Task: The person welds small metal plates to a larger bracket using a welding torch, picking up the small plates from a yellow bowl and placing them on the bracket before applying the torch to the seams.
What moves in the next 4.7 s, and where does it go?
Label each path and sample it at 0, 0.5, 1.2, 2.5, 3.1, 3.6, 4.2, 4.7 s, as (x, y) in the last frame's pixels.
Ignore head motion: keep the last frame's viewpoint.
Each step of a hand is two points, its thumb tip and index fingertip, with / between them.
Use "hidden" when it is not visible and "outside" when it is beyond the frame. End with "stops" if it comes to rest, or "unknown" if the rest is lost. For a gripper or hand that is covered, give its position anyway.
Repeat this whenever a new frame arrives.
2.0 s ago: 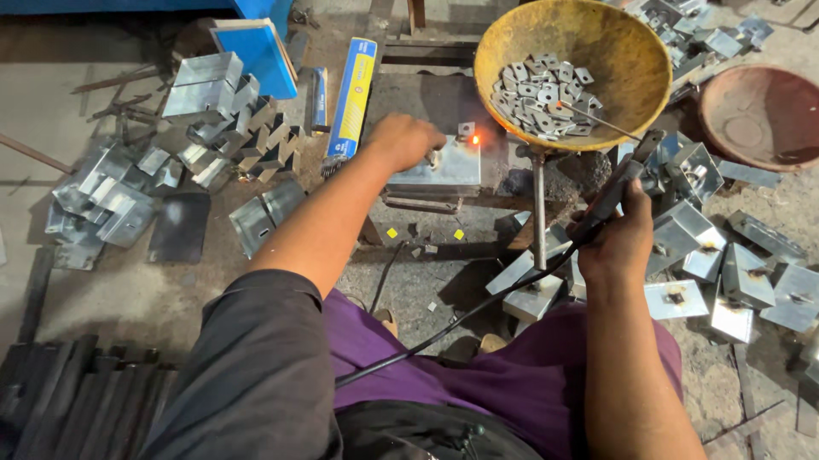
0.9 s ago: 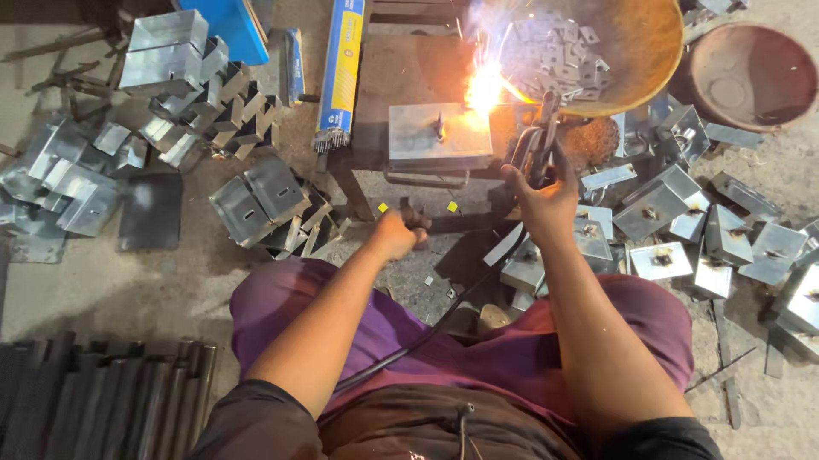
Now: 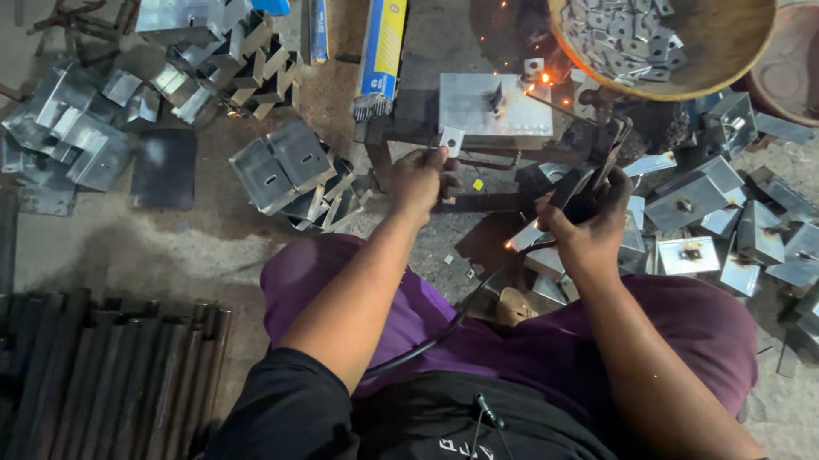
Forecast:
black welding electrode holder with cable: (592, 176) (519, 192) (514, 187) (516, 183) (516, 186) (512, 182) (451, 209) (450, 191)
small metal plate with hole: (450, 142) (445, 143) (448, 141) (447, 143) (452, 146) (448, 142) (468, 138) (468, 138)
left hand: (443, 150)/(448, 159) (443, 151)/(447, 167) (442, 149)/(441, 156) (444, 152)/(446, 160) (444, 153)/(443, 159) (442, 150)/(447, 161) (517, 217)/(502, 221) (515, 246)/(501, 242)
right hand: (545, 207)/(594, 170) (483, 225)/(526, 176) (477, 218)/(513, 174) (481, 216)/(509, 177) (480, 220)/(503, 183) (476, 215)/(503, 174) (466, 230)/(467, 203) (463, 218)/(468, 192)

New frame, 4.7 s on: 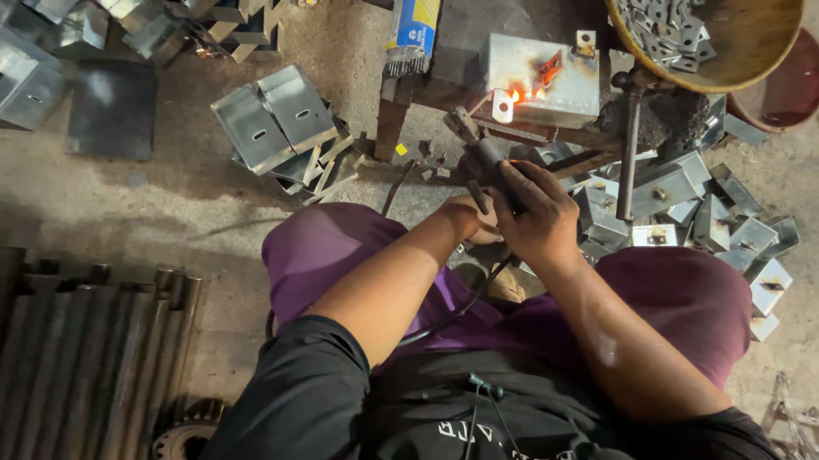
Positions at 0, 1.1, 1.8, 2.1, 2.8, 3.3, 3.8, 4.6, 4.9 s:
black welding electrode holder with cable: (486, 160) (474, 155) (482, 154) (484, 147) outside (653, 369) (656, 390) hidden hidden
galvanized metal box bracket: (544, 79) (544, 79) (544, 79) (544, 79) (544, 79) (535, 80) (572, 233) (572, 278) (572, 278)
left hand: (515, 223)/(500, 218) (523, 233)/(513, 219) (518, 233)/(512, 216) (514, 233)/(510, 214) (527, 131)/(531, 132) (554, 73)/(540, 87) (641, 213)/(616, 209) (589, 120)/(572, 113) (560, 145)/(541, 141)
right hand: (496, 190)/(506, 163) (488, 184)/(488, 160) (497, 185)/(498, 158) (498, 177)/(497, 155) outside (665, 358)/(626, 348) (671, 373)/(655, 377) (790, 390)/(763, 398) (763, 257)/(752, 255)

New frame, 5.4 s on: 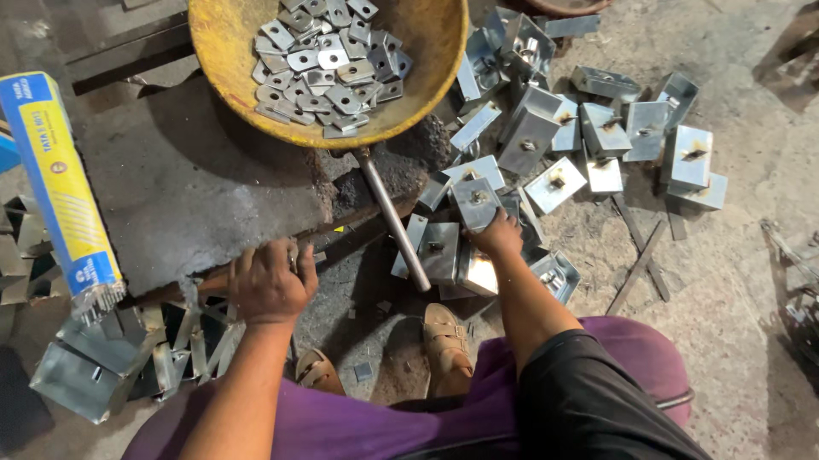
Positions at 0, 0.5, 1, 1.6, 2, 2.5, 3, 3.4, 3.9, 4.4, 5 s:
galvanized metal box bracket: (476, 202) (475, 189) (521, 246) (177, 268) (228, 247) (226, 241) (233, 242) (226, 251) (160, 278) stops
small metal plate with hole: hidden hidden hidden hidden hidden hidden (380, 34) (393, 32) (299, 160) (275, 287) (296, 306)
left hand: (308, 243)/(288, 245) (315, 235)/(293, 235) (304, 251)/(284, 247) (139, 292)/(164, 292) (169, 290)/(176, 288) (180, 286)/(171, 273) (185, 288)/(161, 277) (175, 290)/(158, 280) (141, 320)/(169, 290) (279, 294)/(289, 285) (281, 310)/(281, 313)
right hand: (464, 234)/(503, 209) (468, 211)/(511, 181) (532, 249)/(575, 168) (266, 275)/(220, 195) (306, 255)/(252, 167) (326, 96)/(336, 46) (374, 52)/(383, 9) (392, 42)/(390, 14) (307, 169)/(299, 144) (280, 280)/(272, 264) (561, 236)/(583, 253)

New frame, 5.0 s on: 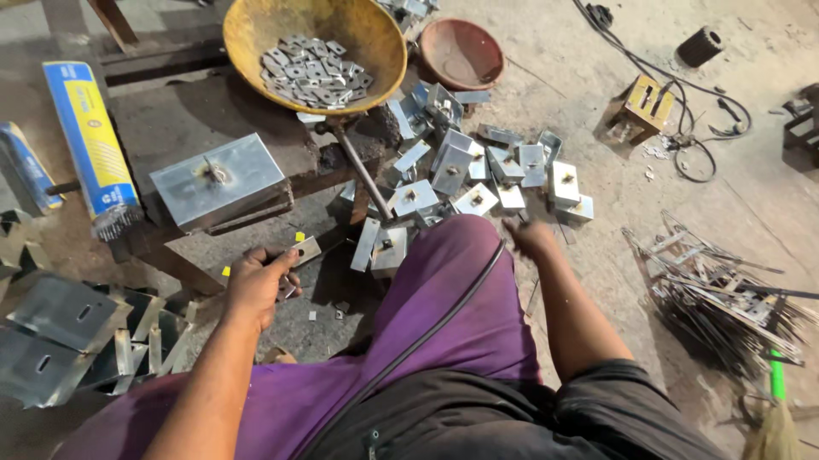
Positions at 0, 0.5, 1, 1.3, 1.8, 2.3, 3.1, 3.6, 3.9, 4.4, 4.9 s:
black welding electrode holder with cable: hidden (525, 182) (397, 95) (323, 198) (287, 226) (277, 235) (279, 234) (275, 238) (276, 238) (280, 239) (277, 245)
small metal plate with hole: (305, 250) (231, 244) (202, 245) (191, 241) (191, 240) (189, 240) (194, 240) hidden hidden hidden hidden
left hand: (293, 252)/(291, 257) (241, 248)/(248, 249) (218, 241)/(229, 242) (218, 239)/(228, 247) (218, 239)/(229, 252) (216, 239)/(228, 252) (218, 241)/(227, 255) (222, 241)/(226, 250) (227, 246)/(234, 254) (228, 247)/(234, 249) (221, 253)/(202, 249)
right hand: (500, 221)/(518, 237) (525, 151)/(514, 156) (411, 108)/(394, 106) (314, 251)/(325, 209) (285, 275)/(297, 228) (279, 283)/(291, 232) (280, 285)/(296, 231) (278, 287)/(283, 238) stops

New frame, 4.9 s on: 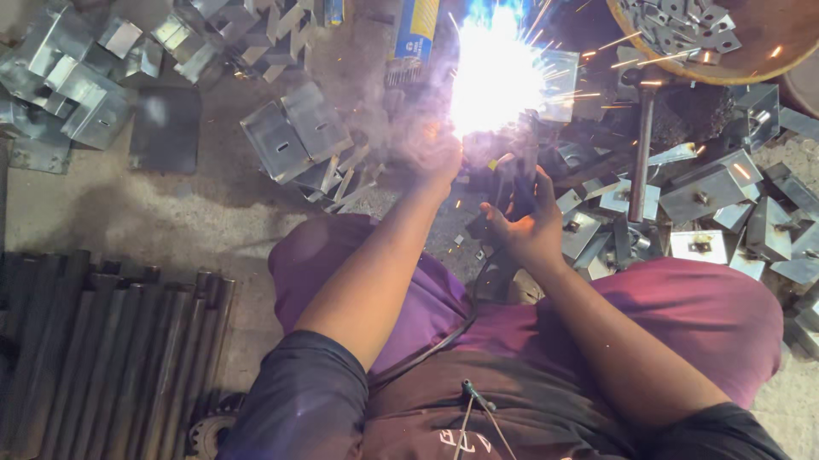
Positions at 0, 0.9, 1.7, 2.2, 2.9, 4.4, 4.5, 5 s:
black welding electrode holder with cable: (520, 166) (588, 142) (487, 184) (489, 171) (491, 170) (645, 100) (721, 104) (761, 110)
small metal plate with hole: hidden (468, 114) (493, 114) (493, 114) (493, 114) (493, 114) (493, 114) (522, 66)
left hand: (446, 128)/(435, 113) (464, 116)/(461, 137) (506, 214)/(508, 206) (488, 247)/(498, 253) (492, 269)/(486, 257) (510, 248)/(497, 239) (525, 204)/(507, 197) (509, 57)/(502, 45)
right hand: (484, 205)/(523, 163) (535, 181)/(577, 150) (513, 211)/(513, 175) (512, 200)/(508, 164) (506, 193)/(500, 161) (624, 152)/(654, 105) (706, 138)/(722, 89) (729, 124)/(760, 102)

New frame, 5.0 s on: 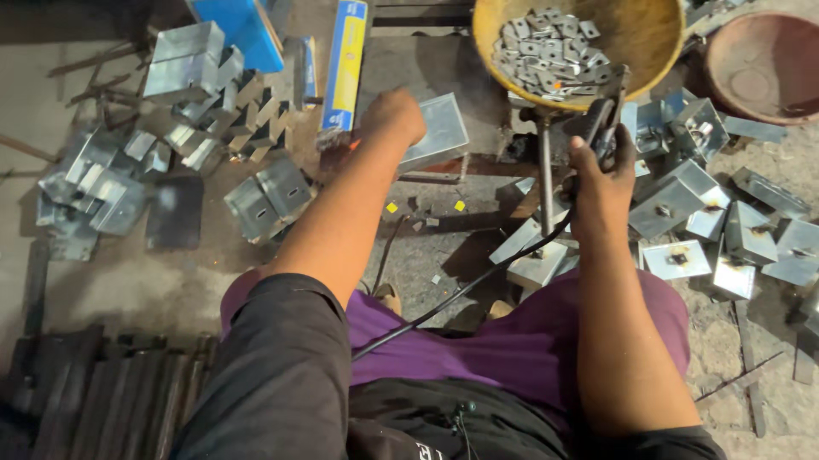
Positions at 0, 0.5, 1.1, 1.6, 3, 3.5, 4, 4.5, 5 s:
black welding electrode holder with cable: (603, 125) (562, 142) (492, 198) (483, 220) (498, 171) (494, 173) (447, 188) (430, 194) (427, 196)
galvanized metal box bracket: (420, 132) (420, 132) (416, 129) hidden (395, 135) stops
small metal plate with hole: (412, 124) (429, 85) (435, 82) hidden (413, 91) stops
small metal plate with hole: hidden hidden hidden hidden (391, 214) (406, 205) (373, 173) stops
left hand: (409, 120)/(405, 112) (404, 104)/(410, 109) (402, 109)/(407, 117) (365, 148)/(372, 143) (393, 211)/(392, 207) (398, 210)/(398, 206) (371, 184)/(374, 188) (369, 181)/(374, 195) (371, 181)/(375, 198)
right hand: (577, 141)/(607, 119) (538, 169)/(579, 136) (470, 236)/(512, 184) (465, 247)/(491, 191) (484, 204)/(509, 165) (479, 205)/(506, 165) (437, 233)/(461, 180) (422, 242)/(447, 184) (420, 242)/(447, 196)

